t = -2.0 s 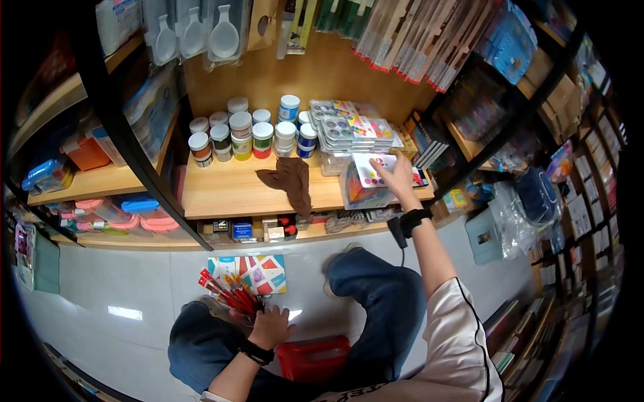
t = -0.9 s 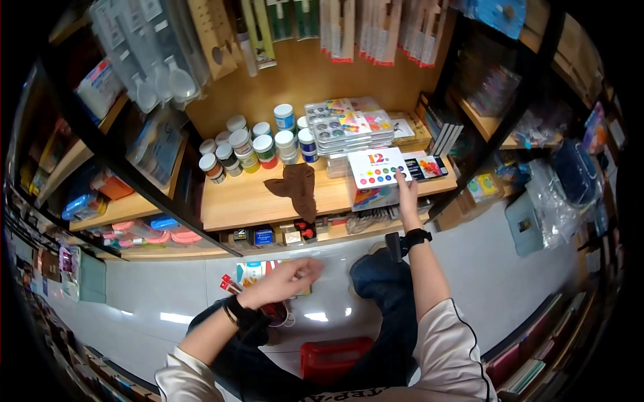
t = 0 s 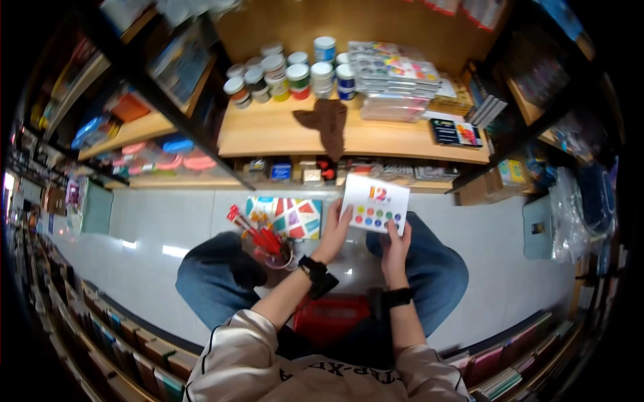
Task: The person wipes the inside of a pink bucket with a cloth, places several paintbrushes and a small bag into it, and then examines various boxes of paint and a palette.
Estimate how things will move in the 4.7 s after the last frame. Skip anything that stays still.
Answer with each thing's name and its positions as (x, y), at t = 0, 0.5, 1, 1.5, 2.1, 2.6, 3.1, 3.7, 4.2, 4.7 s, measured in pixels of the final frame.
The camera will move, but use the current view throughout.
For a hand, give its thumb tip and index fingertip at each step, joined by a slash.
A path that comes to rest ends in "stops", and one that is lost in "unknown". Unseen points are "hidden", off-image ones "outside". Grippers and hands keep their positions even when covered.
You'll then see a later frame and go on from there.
white 12-color paint box: (375, 205) (329, 261) (310, 262) (309, 254) stops
black gouache paint box: (456, 133) (456, 133) (456, 133) (456, 133) (456, 133) (453, 131) (452, 140) (325, 216) (259, 234) (306, 230)
left hand: (349, 207)/(345, 196) (309, 266)/(307, 267) (313, 273)/(306, 264) (307, 263)/(295, 256) (303, 224)/(310, 212) (301, 248)/(309, 238) (312, 253)/(320, 245) (292, 217)/(304, 208) (239, 219)/(248, 213) (237, 203)/(241, 192)
right hand: (391, 219)/(396, 214) (340, 260)/(345, 262) (317, 270)/(320, 262) (323, 266)/(326, 256) (446, 146)/(441, 148) (445, 133)/(440, 145) (454, 148)/(448, 155) (317, 243)/(314, 241) (323, 232)/(314, 228) (350, 228)/(348, 234)

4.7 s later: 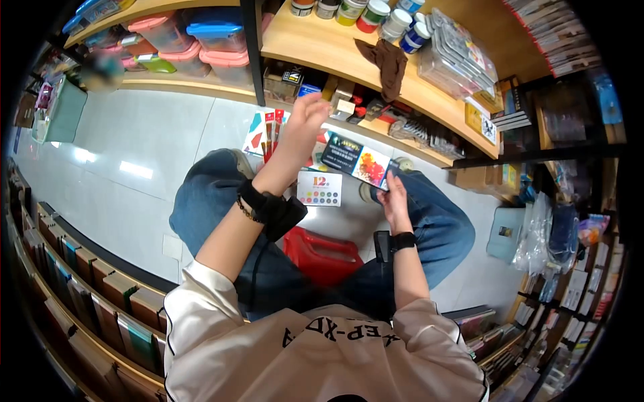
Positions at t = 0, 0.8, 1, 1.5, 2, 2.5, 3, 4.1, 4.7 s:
black gouache paint box: (356, 160) (326, 191) (331, 191) (331, 191) (331, 191) (331, 191) (331, 191) hidden hidden
yellow paint box with horse picture: (481, 123) (481, 123) (481, 123) (485, 123) (479, 122) (473, 122) (477, 133) (337, 194) (332, 193)
left hand: (326, 104)/(317, 95) (318, 98)/(323, 92) (341, 99)/(345, 95) (343, 106)/(345, 105) (338, 106)/(340, 105) (334, 105)/(336, 104) (385, 139)/(388, 138) (348, 123)/(341, 103) (338, 115)/(338, 97)
right hand: (390, 170)/(385, 175) (349, 197)/(348, 202) (392, 164)/(391, 159) (453, 128)/(469, 115) (446, 137)/(463, 120) (461, 121)/(449, 127) (448, 155)/(440, 152) (361, 194)/(356, 201) (352, 200)/(352, 205)

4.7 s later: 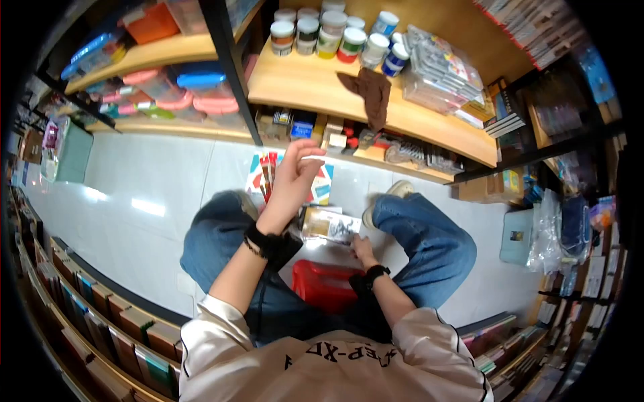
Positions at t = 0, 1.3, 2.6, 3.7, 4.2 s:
bunch of clear watercolor palette sets: (446, 68) (446, 68) (446, 68) (450, 75) (453, 86)
left hand: (318, 160)/(317, 142) (335, 392)/(316, 398) (358, 196)/(365, 196) (331, 204)/(335, 197) (335, 202)/(341, 199)
right hand: (354, 230)/(355, 234) outside (420, 115)/(414, 112) (439, 65)/(415, 79) (453, 80)/(440, 88)

